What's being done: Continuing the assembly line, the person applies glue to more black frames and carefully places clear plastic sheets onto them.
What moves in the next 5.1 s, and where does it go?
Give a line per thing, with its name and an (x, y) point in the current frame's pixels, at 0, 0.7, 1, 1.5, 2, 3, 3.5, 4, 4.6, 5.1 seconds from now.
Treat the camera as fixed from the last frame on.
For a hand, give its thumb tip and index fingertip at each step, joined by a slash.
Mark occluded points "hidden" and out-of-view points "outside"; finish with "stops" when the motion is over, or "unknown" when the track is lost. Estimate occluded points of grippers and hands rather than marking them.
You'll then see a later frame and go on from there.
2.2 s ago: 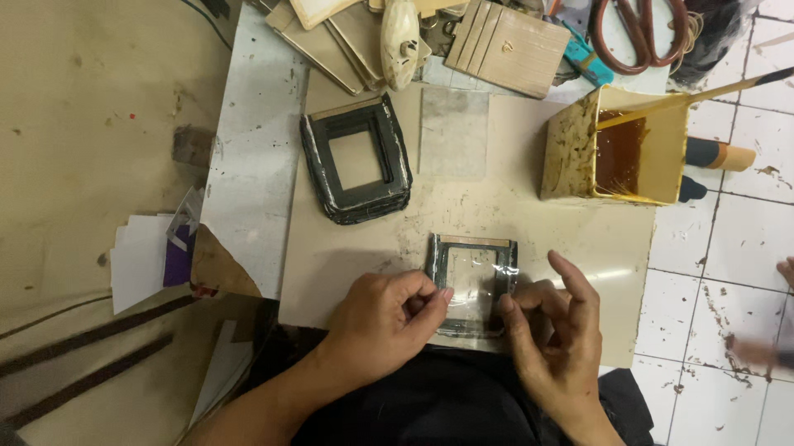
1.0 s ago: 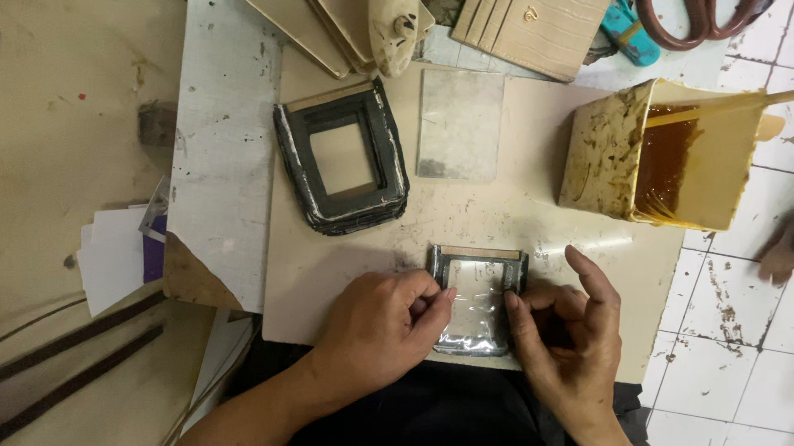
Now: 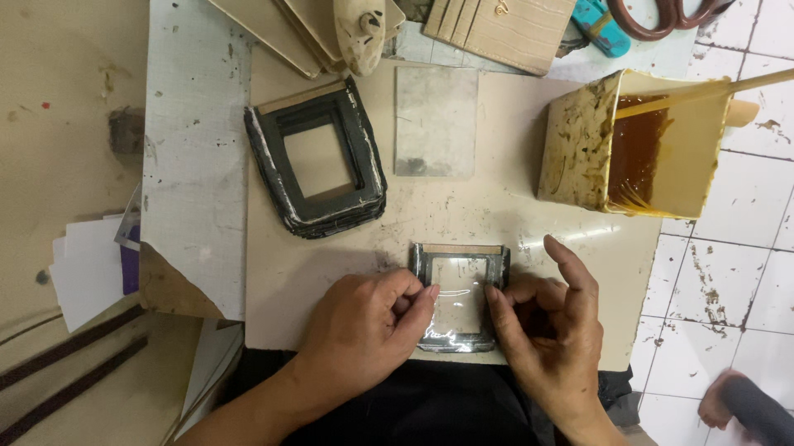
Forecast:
clear plastic sheet: (458, 304) (456, 302) (456, 303) (456, 302) (457, 302) (454, 302) (457, 308) (458, 308) (453, 310) (447, 317)
left hand: (437, 295)/(406, 321) (434, 293)/(412, 315) (435, 294)/(411, 316) (435, 294)/(413, 315) (436, 295)/(412, 314) (424, 293)/(411, 289) (450, 295)/(446, 257) (425, 296)/(452, 255) (397, 280)/(420, 258) (393, 285)/(421, 263)
right hand: (494, 297)/(552, 240) (489, 295)/(547, 236) (490, 296)/(548, 236) (488, 296)/(547, 235) (489, 293)/(544, 234) (494, 279)/(564, 218) (459, 261)/(513, 193) (486, 265)/(535, 198) (511, 276)/(544, 210) (449, 284)/(481, 216)

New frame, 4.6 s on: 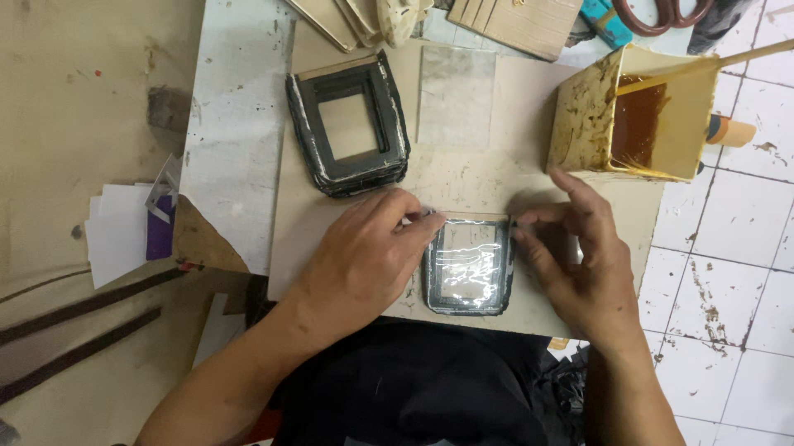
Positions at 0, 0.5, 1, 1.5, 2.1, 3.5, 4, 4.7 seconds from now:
clear plastic sheet: (468, 265) (462, 270) (462, 270) (462, 271) (460, 270) (484, 271) (474, 268) (472, 267)
left hand: (417, 236)/(440, 214) (414, 239)/(441, 219) (417, 241)/(446, 217) (424, 236)/(448, 219) (425, 238)/(446, 230) (481, 258)/(493, 234) (473, 312)/(480, 300) (429, 318)/(443, 302)
right hand: (522, 238)/(555, 174) (464, 243)/(498, 176) (454, 232)/(483, 166) (450, 232)/(478, 168) (441, 263)/(476, 208) (504, 258)/(531, 197) (497, 305)/(521, 219) (485, 309)/(528, 218)

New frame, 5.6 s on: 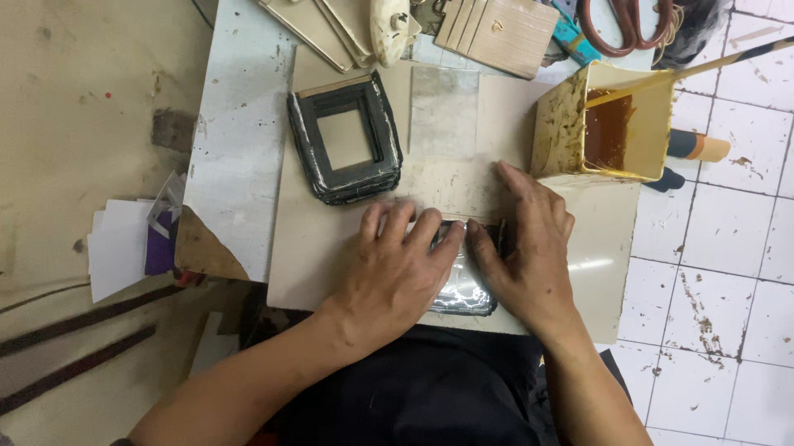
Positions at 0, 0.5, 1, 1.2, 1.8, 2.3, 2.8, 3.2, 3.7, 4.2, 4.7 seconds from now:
clear plastic sheet: (464, 268) (464, 267) (464, 266) (463, 265) (465, 263) (461, 263) (461, 263) (463, 262) (467, 264) (463, 259) (469, 240)
black and beige leather window frame: (464, 264) (464, 264) (464, 264) (463, 262) (465, 261) (461, 261) (461, 261) (463, 259) (468, 261) (463, 258) (469, 240)
left hand: (451, 245)/(458, 224) (462, 244)/(472, 225) (465, 242)/(471, 231) (471, 248)/(476, 224) (447, 233)/(455, 219) (454, 243)/(461, 218) (440, 240)/(448, 220) (450, 241)/(457, 217) (462, 241)/(463, 213) (463, 215)/(452, 197) (459, 318)/(445, 321)
right hand: (473, 232)/(498, 168) (492, 234)/(510, 175) (495, 233)/(511, 176) (501, 232)/(514, 175) (499, 231)/(509, 176) (496, 230)/(501, 176) (485, 230)/(489, 181) (486, 232)/(491, 183) (490, 229)/(492, 188) (513, 222)/(514, 186) (559, 221)/(558, 187)

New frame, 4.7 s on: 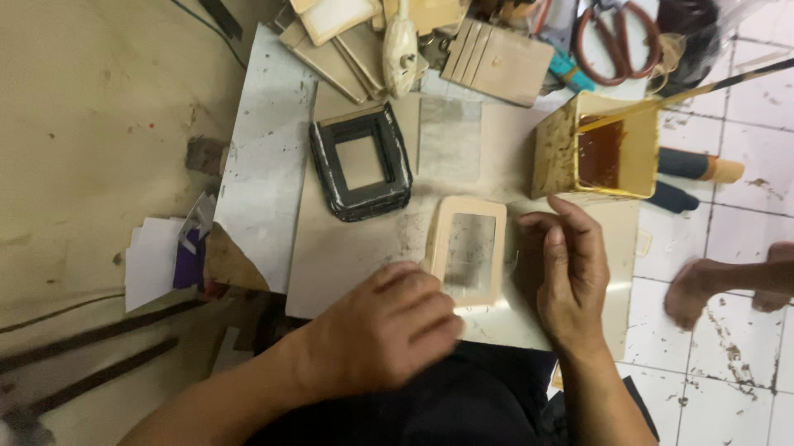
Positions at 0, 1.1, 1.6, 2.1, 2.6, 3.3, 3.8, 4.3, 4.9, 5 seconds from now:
clear plastic sheet: (469, 250) (460, 257) (455, 286) (427, 330) (451, 322) (471, 253) stops
black and beige leather window frame: (469, 250) (460, 257) (455, 286) (427, 330) (451, 322) (471, 253) stops
left hand: (459, 322)/(446, 325) (441, 294)/(405, 260) (432, 341)/(422, 293) (465, 271)/(437, 248) (463, 310)/(449, 302) (433, 299)/(430, 267) (427, 306)/(432, 285) (424, 291)/(430, 273) (469, 267)/(476, 246) (472, 273)/(475, 244)
right hand: (555, 235)/(554, 203) (504, 281)/(529, 235) (492, 281)/(508, 226) (513, 322)/(540, 267) (538, 286)/(560, 254) (530, 285)/(558, 249) (516, 288)/(540, 250) (504, 289)/(536, 249) stops

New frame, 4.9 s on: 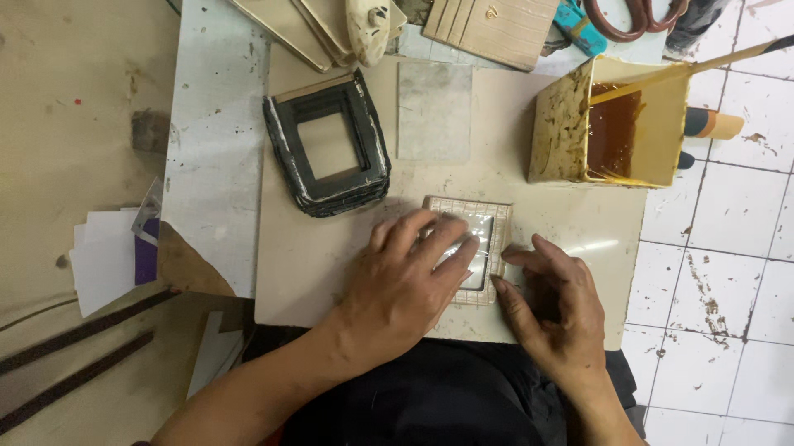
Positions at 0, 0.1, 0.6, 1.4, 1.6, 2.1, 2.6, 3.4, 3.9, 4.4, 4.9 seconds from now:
left hand: (463, 265)/(471, 241) (467, 270)/(470, 238) (462, 264)/(469, 236) (403, 297)/(409, 280) (418, 296)/(421, 279) (442, 286)/(432, 242) (421, 248)/(439, 223) (421, 269)/(428, 242) (424, 243)/(438, 208) (408, 239)/(441, 207) (425, 316)/(444, 291)
right hand: (500, 286)/(536, 240) (503, 285)/(538, 237) (495, 253)/(525, 196) (500, 266)/(537, 206) (492, 269)/(527, 204) (489, 268)/(522, 200) (500, 245)/(528, 188) (495, 237)/(523, 183) (494, 237)/(521, 182) (492, 249)/(517, 186) (477, 293)/(512, 216)

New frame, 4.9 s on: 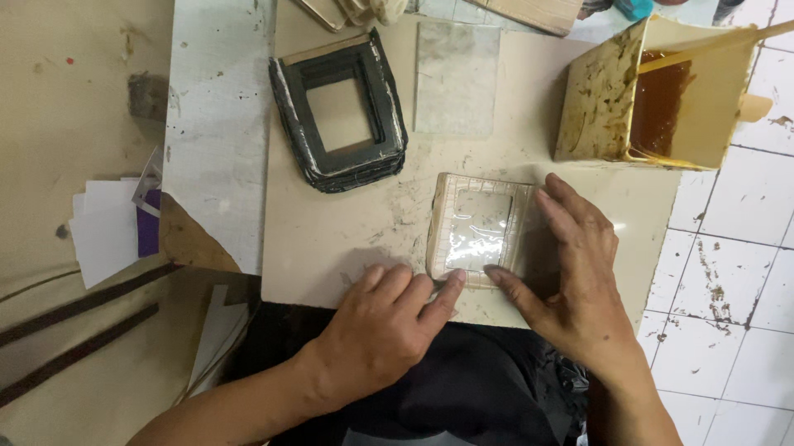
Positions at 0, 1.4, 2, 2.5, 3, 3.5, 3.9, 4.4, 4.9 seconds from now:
clear plastic sheet: (478, 232) (479, 235) (477, 233) (477, 237) (491, 243) (500, 251) (496, 256) (491, 253) (471, 237)
black and beige leather window frame: (478, 232) (479, 235) (477, 233) (477, 237) (491, 243) (500, 251) (496, 256) (491, 253) (471, 237)
left hand: (440, 299)/(460, 274) (439, 308)/(447, 273) (490, 325)/(494, 276) (465, 192)/(465, 164) (474, 204)/(475, 196) (459, 199)/(463, 174) (458, 198)/(460, 169) (452, 204)/(454, 178) (440, 218)/(441, 177)
right hand: (494, 277)/(539, 196) (504, 278)/(537, 195) (513, 241)/(547, 167) (521, 222)/(553, 164) (542, 230)/(589, 159) (559, 229)/(610, 158) (555, 237)/(622, 161) (547, 245)/(612, 168) (505, 264)/(557, 192)

